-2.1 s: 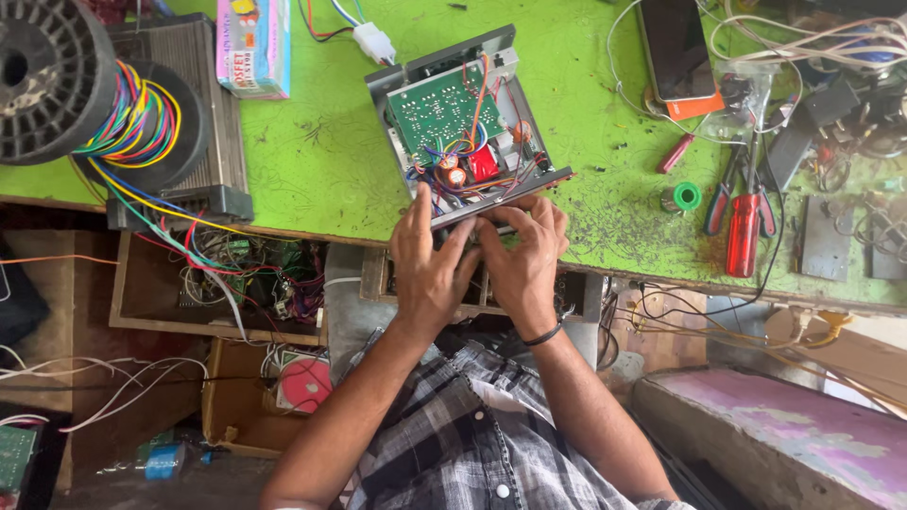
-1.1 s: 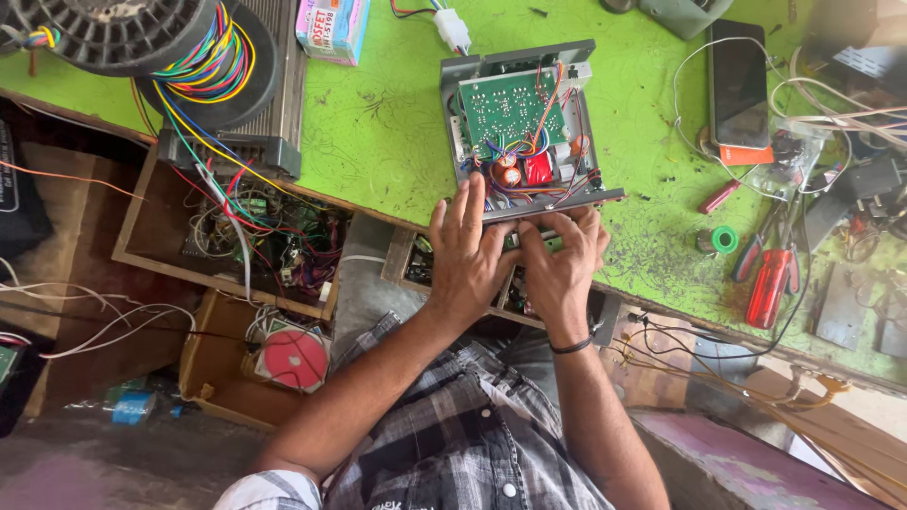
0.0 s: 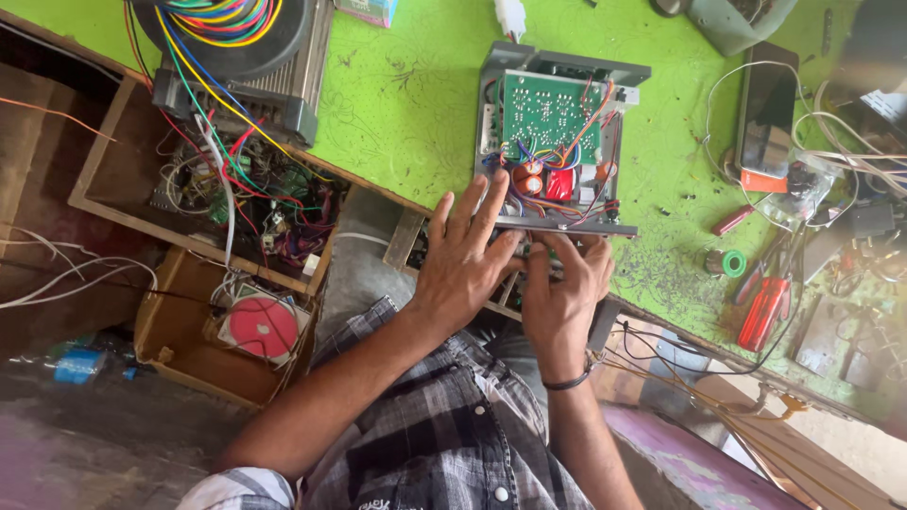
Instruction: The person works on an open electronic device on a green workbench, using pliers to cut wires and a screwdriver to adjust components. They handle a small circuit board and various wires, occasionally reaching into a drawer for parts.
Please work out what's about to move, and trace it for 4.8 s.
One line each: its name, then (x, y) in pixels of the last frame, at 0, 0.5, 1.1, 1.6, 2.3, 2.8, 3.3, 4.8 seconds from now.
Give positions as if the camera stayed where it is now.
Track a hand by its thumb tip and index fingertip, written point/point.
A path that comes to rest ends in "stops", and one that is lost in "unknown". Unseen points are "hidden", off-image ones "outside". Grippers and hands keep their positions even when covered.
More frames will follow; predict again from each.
small narrow green circuit module: (539, 252) (522, 233) (526, 241) (516, 237) (507, 237) (515, 244) (528, 246) (526, 243)
small pink-handled screwdriver: (734, 218) (734, 218) (734, 218) (734, 218) (734, 218) (734, 218) hidden (557, 269)
left hand: (522, 263)/(515, 231) (496, 263)/(482, 238) (533, 246)/(526, 241) (520, 242)/(510, 231) (500, 244)/(488, 242) (489, 258)/(476, 258) (497, 264)/(483, 258) (502, 262)/(497, 249)
right hand: (540, 245)/(544, 228) (545, 244)/(532, 225) (551, 249)/(528, 237) (529, 235)/(503, 226) (522, 246)/(486, 218) (560, 243)/(552, 230) (693, 223)/(694, 218) (543, 275)/(552, 259)

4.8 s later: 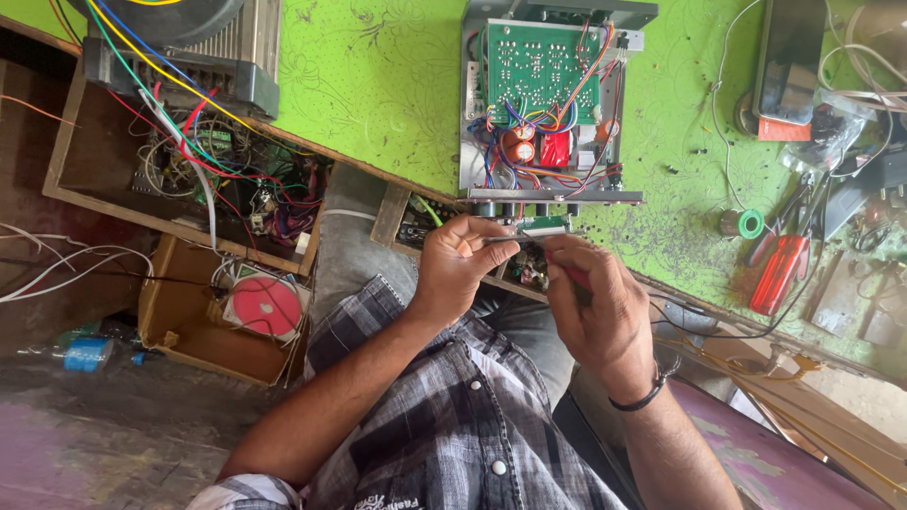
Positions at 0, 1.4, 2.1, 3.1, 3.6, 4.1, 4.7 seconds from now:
small narrow green circuit module: (536, 227) (538, 227) (541, 224) (523, 232) (498, 234) (504, 277) (510, 328)
small pink-handled screwdriver: (570, 269) (545, 247) (557, 262) (679, 201) stops
left hand: (510, 249)/(504, 234) (512, 246)/(505, 234) (505, 245)/(493, 236) (506, 254)/(506, 241) (496, 244)/(500, 237) (487, 256)/(488, 252) (479, 323)/(475, 317)
right hand: (555, 270)/(564, 254) (550, 272)/(551, 256) (569, 290)/(569, 287) (541, 243)/(517, 230) (518, 239)/(509, 223) (499, 249)/(503, 220) (521, 292)/(508, 250)

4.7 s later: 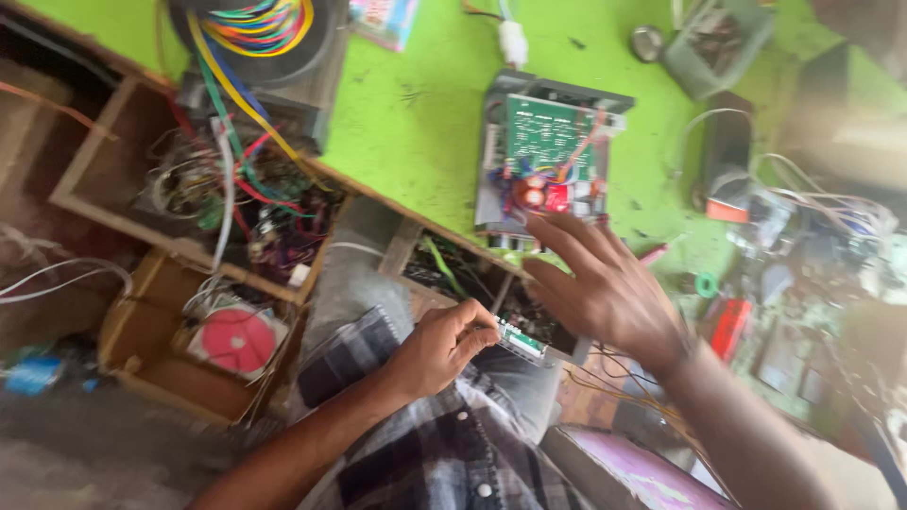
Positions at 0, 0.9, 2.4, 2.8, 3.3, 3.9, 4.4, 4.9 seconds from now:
small narrow green circuit module: (519, 340) (469, 332) hidden hidden hidden hidden hidden hidden
left hand: (493, 333)/(487, 330) (462, 329)/(451, 316) (447, 269)/(437, 271) (465, 256)/(465, 251) (464, 263)/(454, 258) (497, 327)/(482, 309) (453, 266)/(447, 241) (249, 302)/(246, 298)
right hand: (539, 299)/(533, 263) (493, 349)/(489, 333) (539, 321)/(558, 300) (526, 335)/(543, 313) (519, 331)/(538, 306) (489, 342)/(500, 316) (486, 318)/(502, 284) (487, 316)/(509, 294)

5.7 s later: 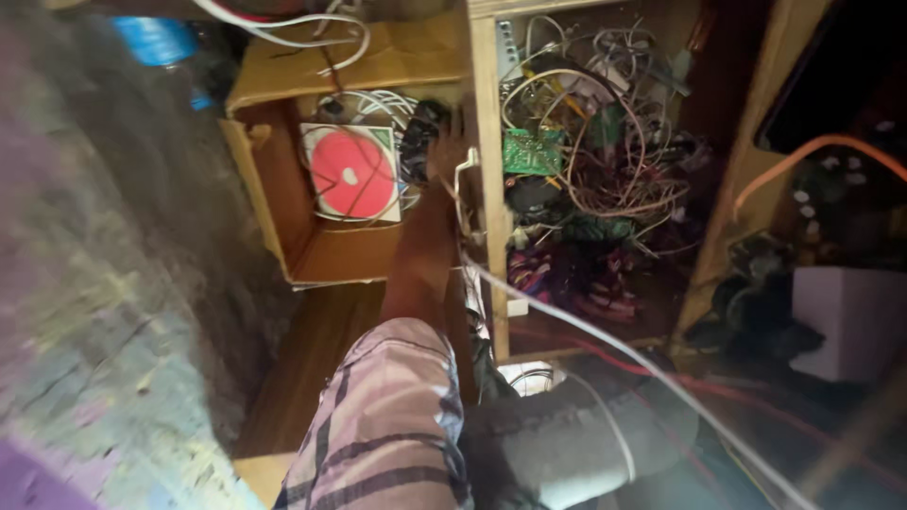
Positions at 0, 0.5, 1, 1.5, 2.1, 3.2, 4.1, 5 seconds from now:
black plastic bag: (422, 139) (418, 194) (374, 273) (300, 413) outside outside outside outside
left hand: (474, 129)/(478, 77) (414, 201)/(397, 185) (362, 318)/(344, 302) (250, 412)/(266, 397) outside outside outside outside

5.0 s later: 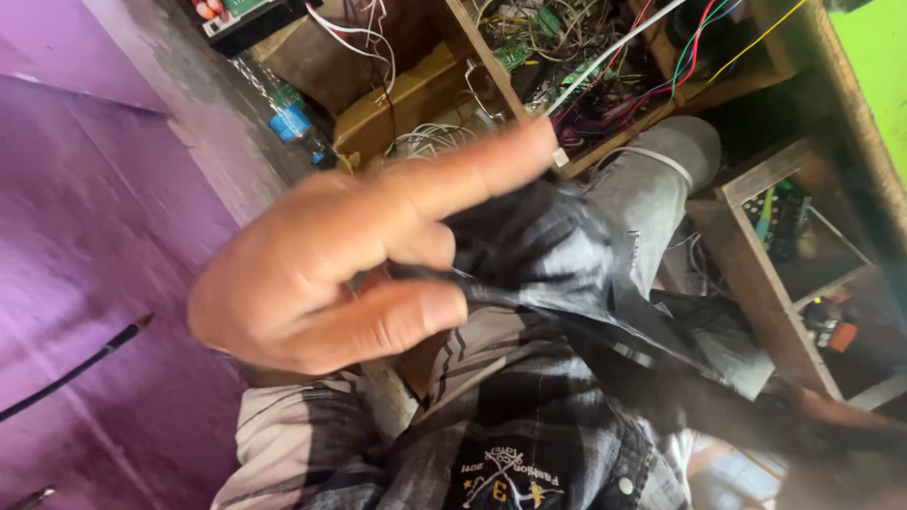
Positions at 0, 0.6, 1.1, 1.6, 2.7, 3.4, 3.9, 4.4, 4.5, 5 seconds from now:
black plastic bag: (539, 255) (422, 141) (440, 180) hidden hidden hidden hidden hidden hidden hidden
green circuit module with black faceplate: hidden (757, 423) (750, 414) (740, 335) (873, 306) (892, 295) (890, 295) outside outside outside
left hand: (473, 285)/(513, 122) (429, 149)/(416, 116) (444, 217)/(434, 208) (701, 301)/(737, 277) outside outside outside outside outside outside
right hand: (825, 376)/(841, 361) (746, 441)/(751, 417) (757, 457)/(763, 426) (743, 367)/(765, 352) outside outside outside outside outside outside

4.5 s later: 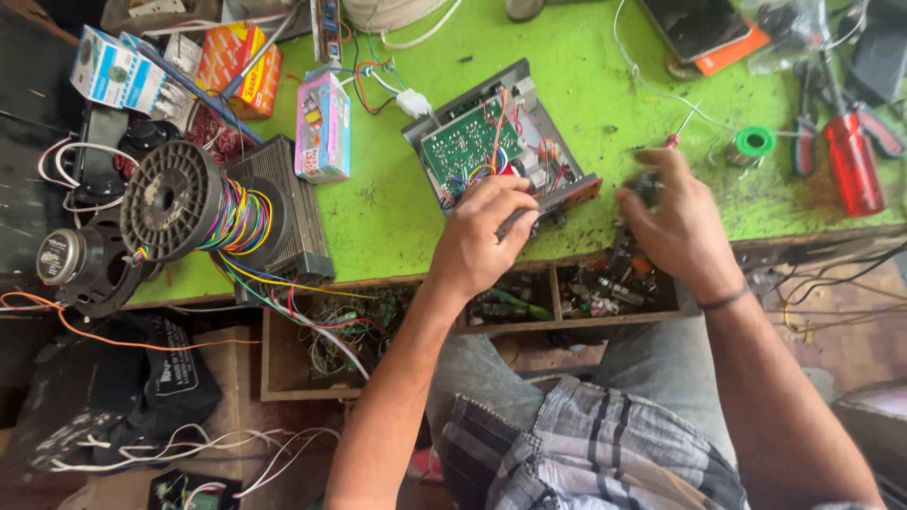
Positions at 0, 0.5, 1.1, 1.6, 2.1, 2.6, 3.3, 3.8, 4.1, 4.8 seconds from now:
open gray amplifier chassis with green circuit board: (496, 150) (498, 158) (494, 154) (494, 156) (490, 158) (478, 158) (465, 143) (451, 158) stops
green circuit module with black faceplate: (638, 198) (622, 113) stops
left hand: (534, 214)/(530, 202) (493, 248)/(478, 239) (516, 197)/(514, 184) (503, 215)/(487, 216) (501, 200)/(488, 207) (465, 204)/(457, 199) (461, 189)/(453, 191) (453, 178)/(437, 184) (450, 183)/(430, 178) (437, 185)/(425, 182)
right hand: (625, 194)/(642, 158) (563, 234)/(579, 207) (579, 184)/(586, 165) (578, 181)/(586, 162) (575, 195)/(583, 177) (560, 219)/(561, 200) (555, 211)/(552, 193) (568, 167)/(567, 159) (475, 169)/(462, 151) (459, 192)/(451, 161)

